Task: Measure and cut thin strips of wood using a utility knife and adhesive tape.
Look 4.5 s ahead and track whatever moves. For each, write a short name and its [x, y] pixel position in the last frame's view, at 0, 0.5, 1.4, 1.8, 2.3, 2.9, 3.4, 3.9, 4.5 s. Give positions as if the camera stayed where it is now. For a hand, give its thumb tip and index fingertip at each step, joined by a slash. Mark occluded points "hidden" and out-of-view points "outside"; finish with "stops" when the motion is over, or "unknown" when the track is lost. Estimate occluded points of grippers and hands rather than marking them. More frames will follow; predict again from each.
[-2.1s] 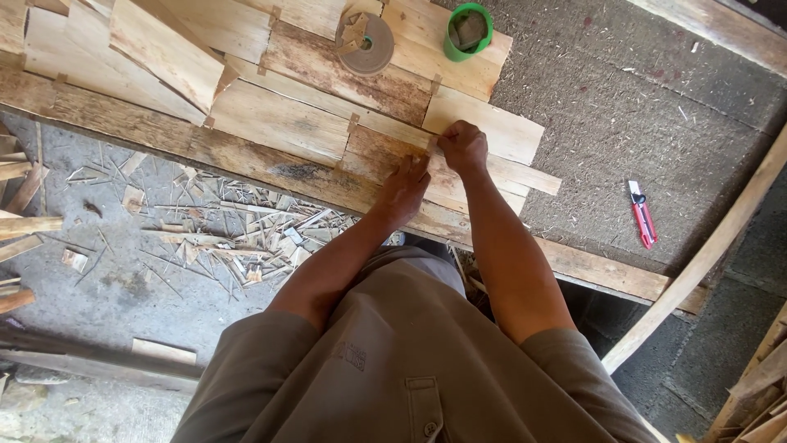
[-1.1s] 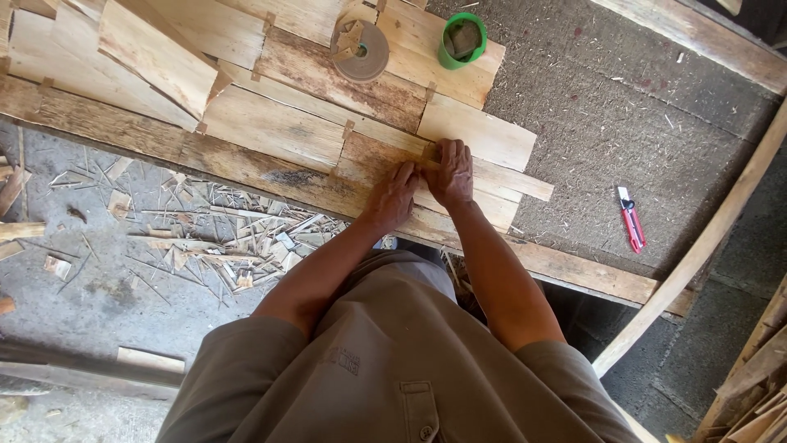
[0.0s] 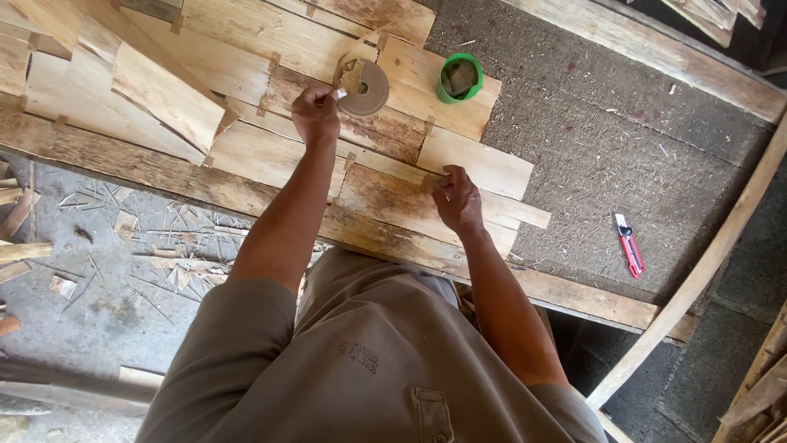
small piece of brown tape: [339, 94] [433, 126] [454, 88] [455, 92] [467, 90] [455, 88] [452, 91] [434, 114] [424, 160]
left hand: [337, 92]/[334, 92] [433, 127]/[428, 124] [440, 79]/[441, 65] [455, 84]/[418, 77] [452, 78]/[421, 70] [450, 84]/[436, 58] [446, 84]/[434, 61] [430, 113]/[417, 99] [398, 182]/[398, 157]
right hand: [433, 192]/[445, 166] [442, 120]/[431, 123] [465, 95]/[475, 83] [463, 95]/[479, 82] [477, 93]/[495, 85] [469, 87]/[488, 75] [459, 86]/[468, 90] [444, 110]/[446, 110] [427, 156]/[430, 155]

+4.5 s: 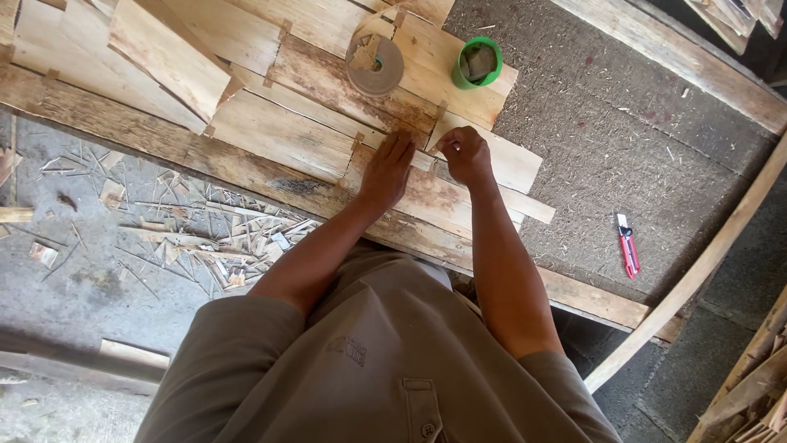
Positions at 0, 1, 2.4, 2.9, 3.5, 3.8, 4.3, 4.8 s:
right hand: [443, 142]/[445, 141] [428, 144]/[434, 142] [432, 132]/[447, 131] [428, 139]/[447, 132] [428, 134]/[445, 134] [420, 153]/[443, 133] [428, 134]/[445, 134] [420, 150]/[445, 133]

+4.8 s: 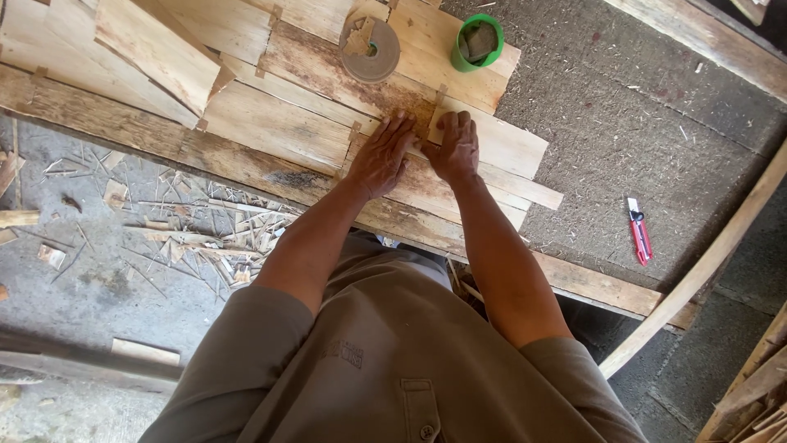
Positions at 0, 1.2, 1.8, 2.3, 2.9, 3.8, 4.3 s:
red utility knife: [638, 231] [638, 231] [632, 232] [631, 223] [550, 201] [540, 182] [546, 181]
rectangular wood veneer piece: [156, 53] [156, 53] [156, 53] [156, 53] [142, 42] [155, 57] [480, 119]
left hand: [409, 158]/[414, 126] [413, 167]/[419, 128] [422, 231]/[403, 200] [389, 227]/[368, 208] [210, 63]/[168, 71] [140, 120]/[150, 104] [437, 165]/[440, 156]
right hand: [417, 146]/[442, 127] [598, 262]/[607, 258] [628, 253]/[648, 239] [624, 246]/[638, 237] [544, 224]/[556, 217] [521, 198]/[535, 194] [524, 188]/[523, 183]

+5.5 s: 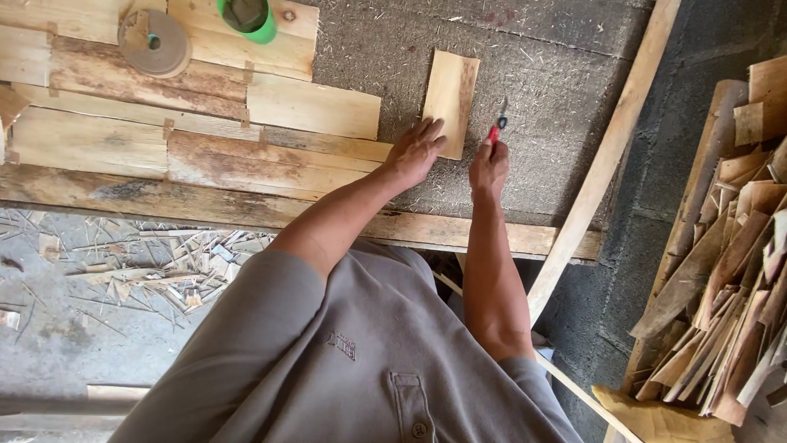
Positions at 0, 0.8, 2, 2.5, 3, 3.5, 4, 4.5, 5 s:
red utility knife: [497, 129] [472, 89] [472, 87] [469, 94] [470, 106] [467, 115] [466, 123] [466, 133] [461, 143]
left hand: [427, 147]/[437, 140] [423, 145]/[463, 133] [419, 144]/[462, 126] stops
right hand: [491, 140]/[485, 141] [479, 113]/[475, 91] [473, 122]/[486, 84] [477, 124]/[481, 92] [474, 138]/[480, 104] [479, 146]/[478, 112] [477, 154]/[475, 119] [476, 168]/[476, 128] [470, 170]/[472, 139]

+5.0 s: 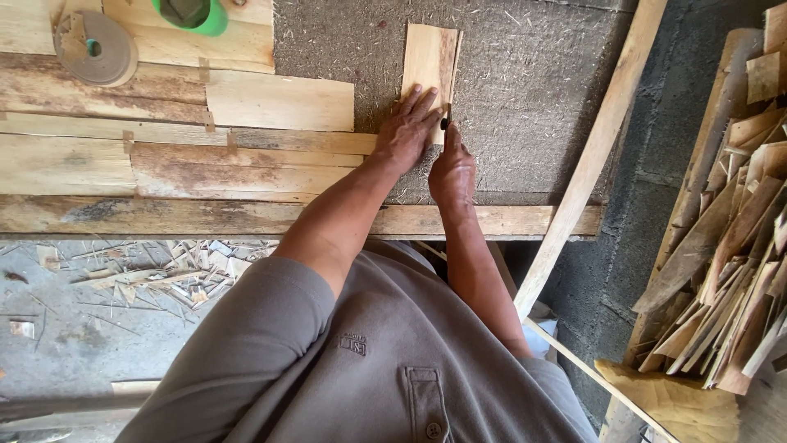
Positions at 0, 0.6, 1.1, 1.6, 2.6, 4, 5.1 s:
red utility knife: [444, 128] [443, 144] [442, 163] [490, 150] [511, 129] [488, 150] [488, 150]
rectangular wood veneer piece: [429, 81] [428, 75] [431, 76] [437, 80] [431, 79] [419, 80] [325, 116]
thin wood sliver: [455, 68] [455, 68] [455, 68] [455, 68] [476, 66] hidden hidden
left hand: [411, 125]/[445, 105] [415, 121]/[441, 102] [421, 121]/[442, 102] [416, 109]/[442, 84] [406, 169]/[416, 141] [189, 244]/[179, 248] [276, 118]/[260, 95]
right hand: [456, 157]/[456, 122] [458, 172]/[454, 139] [453, 190]/[454, 157] [485, 172]/[496, 144] [473, 114]/[479, 112] [425, 103]/[447, 85] [369, 108]/[352, 99]

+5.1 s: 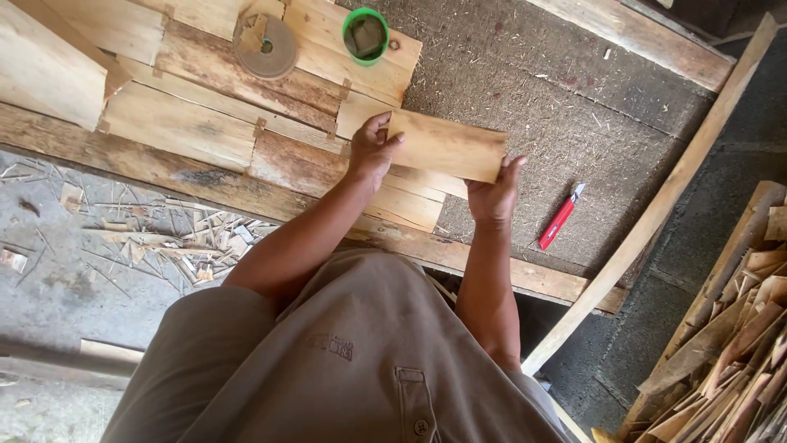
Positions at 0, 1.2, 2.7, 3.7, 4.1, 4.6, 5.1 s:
red utility knife: [561, 218] [561, 218] [561, 218] [571, 189] [552, 129] [547, 112] [544, 109]
rectangular wood veneer piece: [446, 146] [452, 98] [463, 97] [521, 114] stops
left hand: [405, 137]/[393, 114] [386, 121]/[397, 94] [384, 123]/[398, 97] [485, 151]/[505, 142] [491, 151]/[519, 140] [482, 148]/[517, 140] [483, 147]/[520, 139]
right hand: [509, 155]/[489, 142] [490, 120]/[494, 118] [498, 129]/[500, 127] [554, 198]/[569, 200] [548, 143]/[560, 119] [535, 125]/[557, 104] [537, 131]/[552, 108]

